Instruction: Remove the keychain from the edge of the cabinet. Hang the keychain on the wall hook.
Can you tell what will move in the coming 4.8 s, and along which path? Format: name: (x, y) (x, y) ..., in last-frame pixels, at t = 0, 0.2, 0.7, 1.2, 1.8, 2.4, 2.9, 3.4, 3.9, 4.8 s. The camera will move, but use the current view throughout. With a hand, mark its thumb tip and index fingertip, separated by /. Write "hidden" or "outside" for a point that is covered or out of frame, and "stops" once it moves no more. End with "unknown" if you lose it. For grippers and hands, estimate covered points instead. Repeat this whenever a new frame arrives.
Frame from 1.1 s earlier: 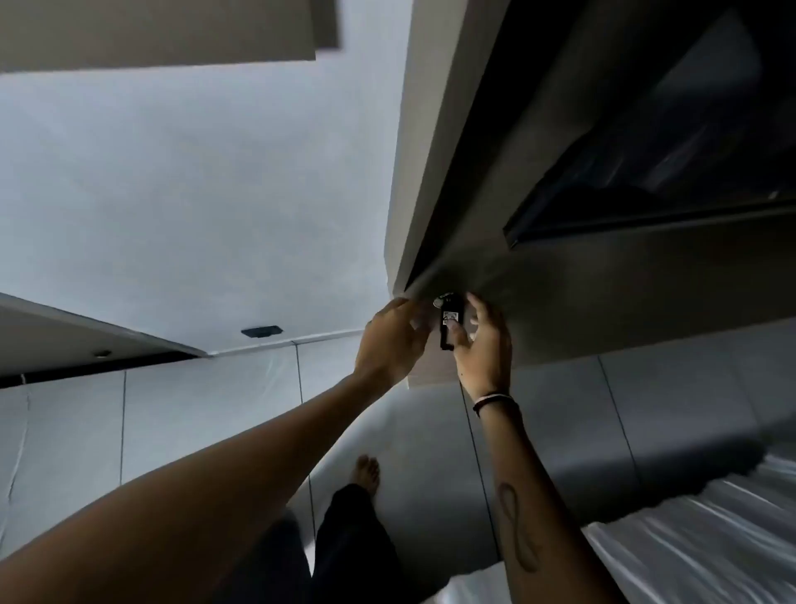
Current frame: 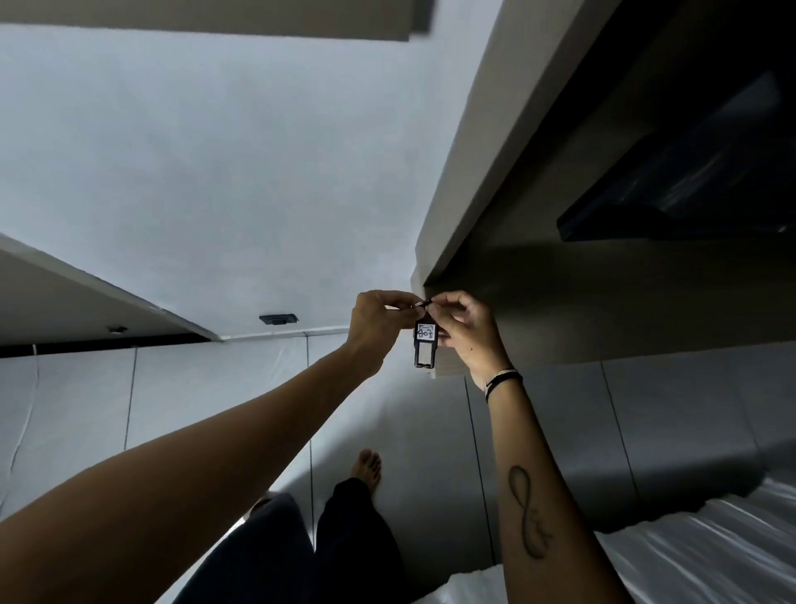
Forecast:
black keychain with QR tag: (425, 335) (365, 321) outside hidden hidden hidden hidden hidden outside outside
left hand: (419, 318)/(422, 312) (355, 302)/(356, 297) outside unknown
right hand: (431, 308)/(432, 305) (367, 292)/(368, 297) outside unknown

